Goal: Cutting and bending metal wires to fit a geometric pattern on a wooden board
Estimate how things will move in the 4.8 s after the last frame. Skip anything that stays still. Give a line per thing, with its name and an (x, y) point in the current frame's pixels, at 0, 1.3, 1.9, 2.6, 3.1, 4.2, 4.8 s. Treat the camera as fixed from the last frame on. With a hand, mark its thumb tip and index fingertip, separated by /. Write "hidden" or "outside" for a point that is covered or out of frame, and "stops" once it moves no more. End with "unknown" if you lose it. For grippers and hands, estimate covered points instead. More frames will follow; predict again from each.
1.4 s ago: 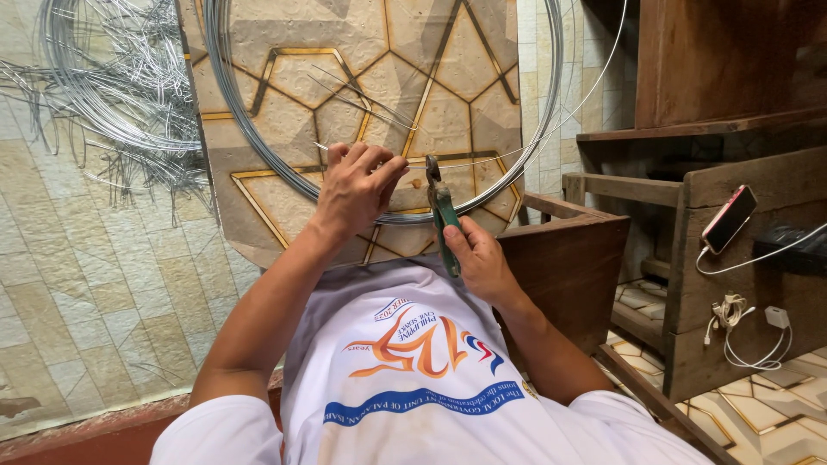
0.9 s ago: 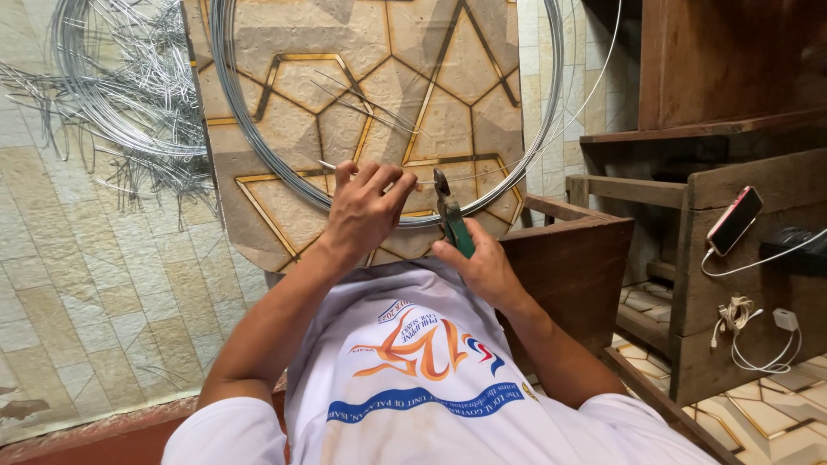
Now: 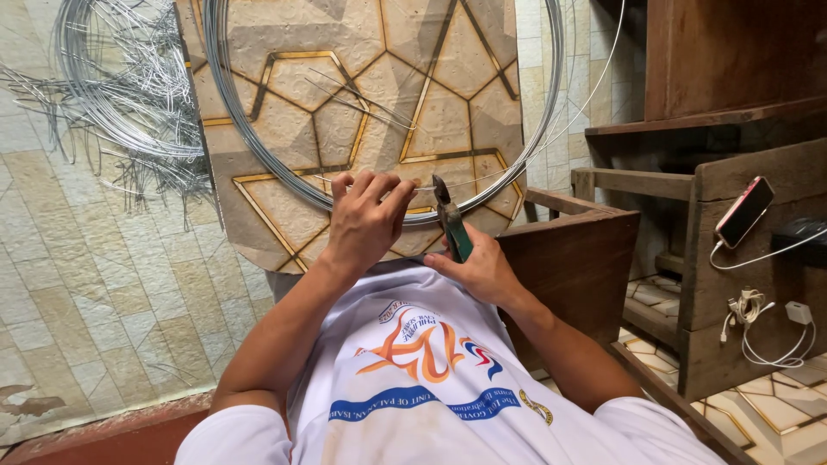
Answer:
green-handled cutting pliers: (451, 221) (448, 219) (447, 220) (434, 214) (414, 205) stops
long silver wire strand: (556, 138) (558, 132) (556, 132) (550, 128) (560, 127) (564, 125) (545, 89)
bunch of short cut wires: (362, 99) (362, 99) (362, 99) (362, 99) (362, 99) (342, 98) (370, 111)
left hand: (411, 189)/(412, 187) (412, 194)/(449, 194) (415, 201)/(455, 195) (394, 178)/(422, 181) (382, 181)/(415, 177) (345, 83)/(361, 76) (358, 108)/(355, 87)
right hand: (424, 257)/(444, 245) (424, 247)/(448, 252) (423, 242)/(448, 249) (444, 243)/(446, 202) (452, 186)/(448, 179) (450, 170)/(445, 164) (409, 129)/(410, 125)

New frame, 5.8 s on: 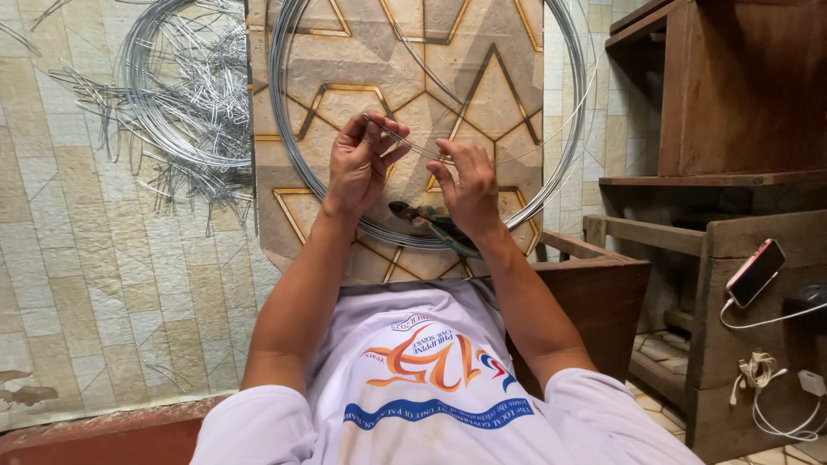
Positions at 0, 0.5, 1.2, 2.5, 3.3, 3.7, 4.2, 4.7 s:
bunch of short cut wires: (401, 139) (400, 140) (392, 140) (393, 143) (404, 154) (443, 174) (493, 186) (467, 180)
left hand: (375, 124)/(381, 119) (375, 124)/(380, 122) (433, 161)/(428, 149) (423, 160)/(423, 153) (425, 163)/(431, 162) (448, 173)/(445, 177) (473, 185)/(476, 181) (411, 88)/(424, 80)
right hand: (429, 164)/(437, 143) (434, 166)/(437, 166) (434, 163)/(434, 161) (454, 167)/(449, 162) (454, 172)/(448, 171) (449, 169)/(446, 168) (452, 172)/(450, 170) (453, 171)/(450, 175)

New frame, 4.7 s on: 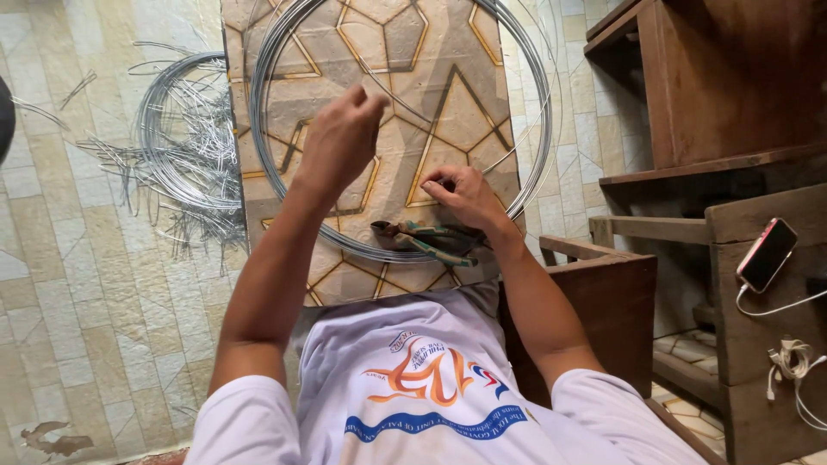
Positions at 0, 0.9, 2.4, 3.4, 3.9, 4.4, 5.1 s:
long silver wire strand: (530, 133) (530, 136) (528, 141) (511, 141) (503, 138) (494, 130) (493, 137)
bunch of short cut wires: (409, 182) (341, 165) stops
left hand: (372, 115)/(384, 106) (396, 132)/(390, 126) (416, 85)/(404, 59) (415, 180)/(416, 176) (401, 171)/(399, 169) (409, 172)/(405, 178) (418, 187)/(406, 186)
right hand: (425, 185)/(423, 190) (428, 188)/(422, 185) (427, 185)/(420, 181) (413, 180)/(412, 165) (416, 176)/(425, 187) (406, 166)/(424, 169) (414, 163)/(425, 175)

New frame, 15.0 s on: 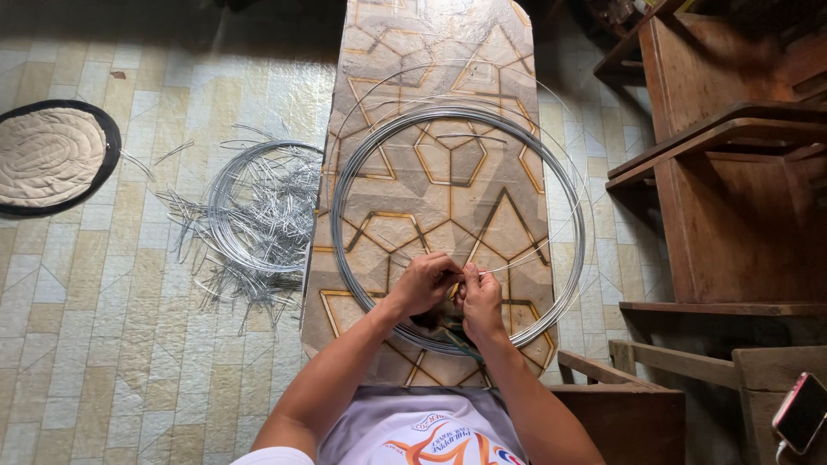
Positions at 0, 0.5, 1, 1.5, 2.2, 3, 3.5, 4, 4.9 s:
long silver wire strand: (535, 251) (535, 250) (535, 249) (535, 249) (535, 249) (554, 238) (560, 233) (563, 242) (555, 243)
left hand: (461, 279)/(461, 275) (461, 279)/(459, 276) (461, 279)/(460, 276) (461, 279)/(460, 276) (460, 280)/(458, 277) (456, 263)/(457, 261) (455, 262)/(455, 260) (445, 253)/(448, 251) (434, 245)/(442, 244)
right hand: (471, 262)/(464, 276) (471, 262)/(464, 276) (471, 263)/(464, 277) (471, 264)/(465, 276) (471, 264)/(464, 276) (495, 267)/(491, 273) (495, 270)/(501, 246) (489, 277)/(495, 257) (476, 271)/(475, 272)

